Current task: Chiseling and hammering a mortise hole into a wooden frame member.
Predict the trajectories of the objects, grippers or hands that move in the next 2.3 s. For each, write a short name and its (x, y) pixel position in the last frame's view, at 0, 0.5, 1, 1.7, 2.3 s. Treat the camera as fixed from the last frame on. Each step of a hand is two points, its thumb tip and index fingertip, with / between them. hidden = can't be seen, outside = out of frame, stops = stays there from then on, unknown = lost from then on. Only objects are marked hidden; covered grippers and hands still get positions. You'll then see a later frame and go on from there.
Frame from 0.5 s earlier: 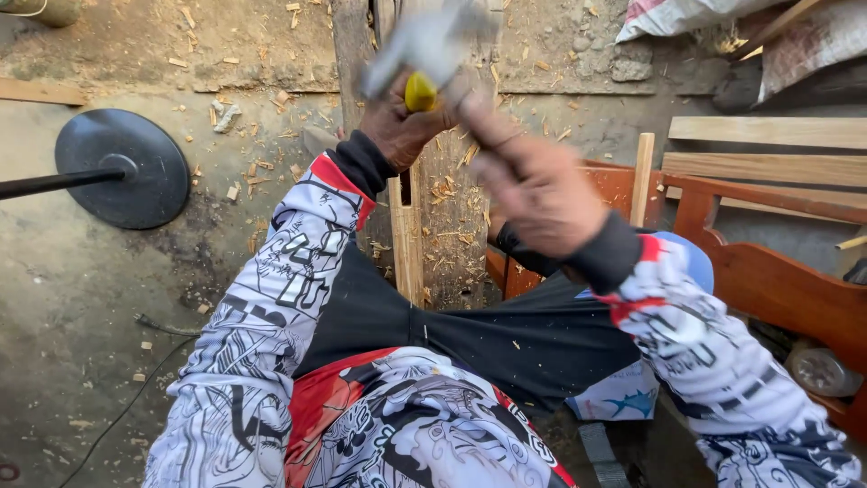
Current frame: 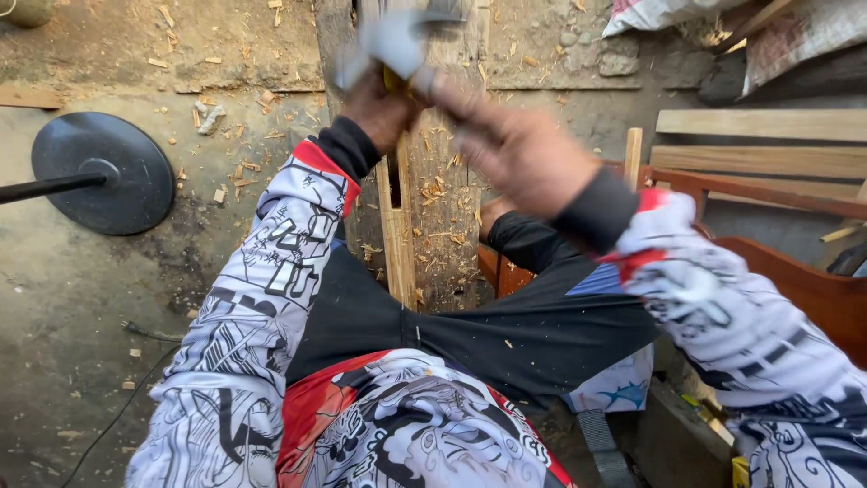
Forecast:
claw hammer with dark handle: (417, 68) (418, 61) (515, 226) (558, 161) (662, 194)
yellow-handled chisel: (393, 81) (392, 77) (399, 156) (405, 120) (400, 95)
left hand: (438, 84)/(422, 90) (433, 96)/(425, 88) (447, 158)/(419, 171) (455, 121)/(422, 134) (445, 98)/(419, 117)
right hand: (468, 129)/(451, 84) (457, 125)/(445, 77) (474, 276)/(486, 267) (511, 258)/(528, 241) (632, 111)/(648, 110)

